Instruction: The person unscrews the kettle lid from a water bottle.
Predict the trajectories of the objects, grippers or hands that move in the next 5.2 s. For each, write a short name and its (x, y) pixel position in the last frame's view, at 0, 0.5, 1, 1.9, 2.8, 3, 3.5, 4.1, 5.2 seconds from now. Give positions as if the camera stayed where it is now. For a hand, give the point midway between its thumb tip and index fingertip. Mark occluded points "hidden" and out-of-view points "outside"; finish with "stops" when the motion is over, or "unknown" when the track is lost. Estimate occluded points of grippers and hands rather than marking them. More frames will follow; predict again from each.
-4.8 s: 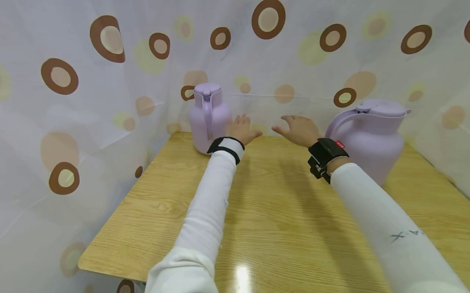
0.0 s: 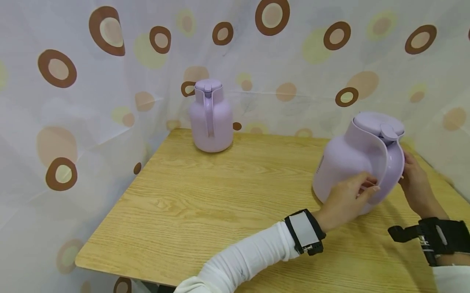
lilac thermos kettle: (354, 167) (358, 170) (360, 172) (361, 176) stops
lilac kettle lid: (379, 125) (383, 131) stops
left hand: (378, 185) (388, 195) (390, 198) (394, 198) (394, 198) unknown

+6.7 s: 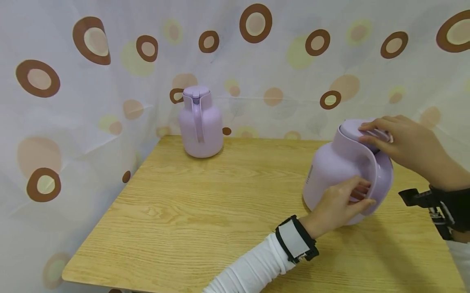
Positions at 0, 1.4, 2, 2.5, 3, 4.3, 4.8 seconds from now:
right hand: (363, 136) (373, 135) (364, 136) (371, 135) (362, 136) (361, 135) (381, 134)

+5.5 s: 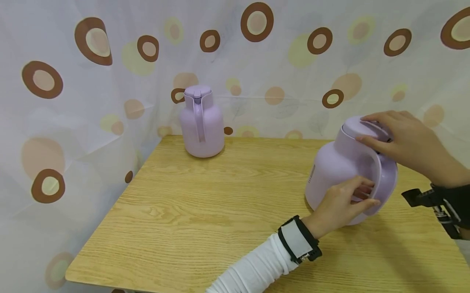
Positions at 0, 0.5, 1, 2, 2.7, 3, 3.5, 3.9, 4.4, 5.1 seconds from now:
right hand: (362, 131) (368, 133) (363, 131) (370, 132) (363, 132) (374, 132) (363, 132) (366, 133) stops

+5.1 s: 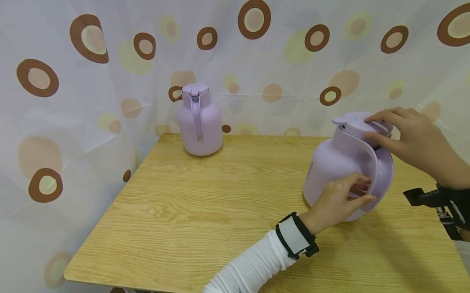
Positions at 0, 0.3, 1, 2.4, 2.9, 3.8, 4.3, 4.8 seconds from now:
right hand: (366, 130) (372, 131) (364, 130) (380, 128) (366, 132) (377, 130) (356, 127) (355, 126)

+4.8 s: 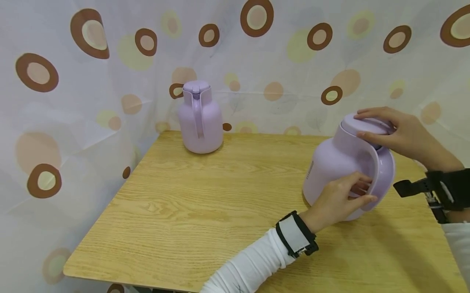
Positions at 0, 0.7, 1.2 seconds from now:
lilac kettle lid: (366, 125) (373, 122) (380, 118)
right hand: (358, 126) (372, 118) (388, 111)

